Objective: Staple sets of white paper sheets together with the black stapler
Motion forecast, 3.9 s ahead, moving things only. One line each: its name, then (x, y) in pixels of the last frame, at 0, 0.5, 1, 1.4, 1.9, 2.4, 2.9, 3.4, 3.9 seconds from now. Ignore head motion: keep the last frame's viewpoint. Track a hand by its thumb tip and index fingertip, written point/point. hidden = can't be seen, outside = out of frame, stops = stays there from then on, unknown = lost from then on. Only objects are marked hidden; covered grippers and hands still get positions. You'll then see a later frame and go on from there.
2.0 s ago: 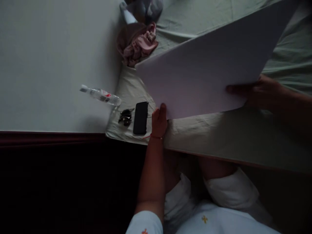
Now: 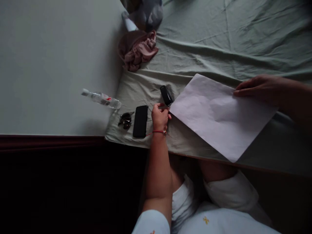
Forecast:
stack of white paper sheets: (222, 114) (222, 113) (223, 112) (223, 113) (222, 112) (219, 80) (207, 95) (207, 106) (211, 99)
black stapler: (167, 96) (167, 95) (166, 96) (167, 97) (166, 95) (168, 96) (167, 94) (166, 92) (164, 90)
left hand: (168, 107)/(164, 105) (162, 108)/(169, 96) (169, 103)/(170, 98) (171, 104)/(171, 99) (168, 102)/(169, 96) (171, 100)/(174, 108) (169, 101)/(176, 98) (180, 102)/(182, 107) (179, 100)/(181, 104)
right hand: (233, 95)/(230, 97) (235, 96)/(233, 96) (236, 94)/(233, 95) (235, 94)/(232, 96) (234, 94)/(232, 95) (244, 74)/(244, 76) (235, 93)/(237, 98) (229, 101)/(232, 106) (230, 99)/(235, 104)

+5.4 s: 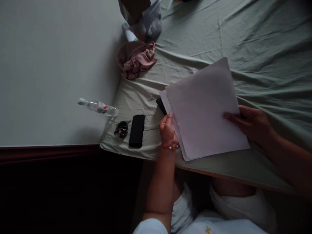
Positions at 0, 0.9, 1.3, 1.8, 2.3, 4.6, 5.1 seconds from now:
stack of white paper sheets: (207, 112) (207, 112) (206, 114) (208, 119) (189, 99) (213, 108) (214, 104)
left hand: (173, 111)/(175, 112) (168, 110)/(172, 112) (178, 112)/(176, 111) (174, 110)/(177, 111) (166, 110)/(160, 104) (171, 129)/(166, 123) (173, 130)/(167, 127)
right hand: (224, 116)/(223, 115) (224, 116)/(224, 118) (227, 111)/(227, 115) (227, 112)/(226, 113) (240, 110)/(226, 105) (226, 126)/(235, 118) (225, 122)/(235, 115)

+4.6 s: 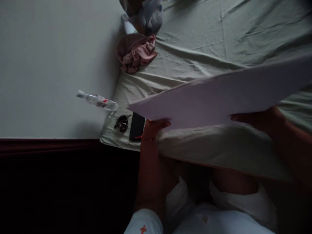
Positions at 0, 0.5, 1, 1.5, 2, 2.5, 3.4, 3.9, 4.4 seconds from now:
stack of white paper sheets: (214, 101) (216, 97) (203, 97) (217, 111) (223, 113) (221, 113) (221, 108) (223, 106) hidden
left hand: (172, 122)/(167, 116) (175, 123)/(169, 120) (172, 115)/(174, 115) (180, 122)/(177, 120) (182, 121)/(178, 120) (174, 119)/(169, 114) (164, 109)/(161, 103) (168, 106)/(163, 94) (171, 106)/(168, 98)
right hand: (227, 118)/(237, 111) (227, 114)/(236, 108) (230, 111)/(231, 110) (245, 100)/(249, 97) (243, 100)/(251, 104) (241, 101)/(249, 102) (242, 104)/(251, 101) (245, 99)/(251, 102) unknown

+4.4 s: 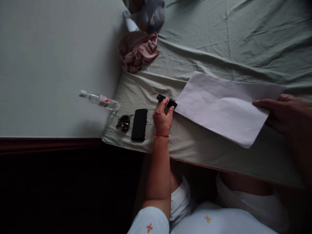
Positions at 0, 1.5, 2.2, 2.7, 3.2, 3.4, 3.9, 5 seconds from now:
stack of white paper sheets: hidden (212, 95) (215, 99) (217, 99) (219, 98) (220, 97) (217, 101) (217, 100)
left hand: (172, 107)/(170, 99) (176, 110)/(173, 114) (174, 109)/(171, 116) (175, 108)/(171, 118) (177, 111)/(176, 115) (181, 118)/(176, 118) (172, 110)/(169, 113) (164, 104)/(167, 113)

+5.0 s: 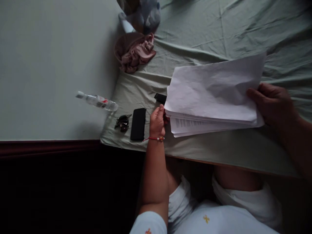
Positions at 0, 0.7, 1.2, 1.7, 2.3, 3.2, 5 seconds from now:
left hand: (162, 101)/(165, 111) (172, 104)/(170, 113) (177, 108)/(174, 114) (173, 106)/(170, 113) (171, 104)/(169, 113) (169, 104)/(170, 110) (175, 116)/(169, 113)
right hand: (242, 92)/(244, 93) (244, 91)/(247, 95) (245, 90)/(251, 96) (245, 91)/(246, 93) (244, 92)/(246, 96) (239, 97)/(239, 94) (234, 104)/(248, 90)

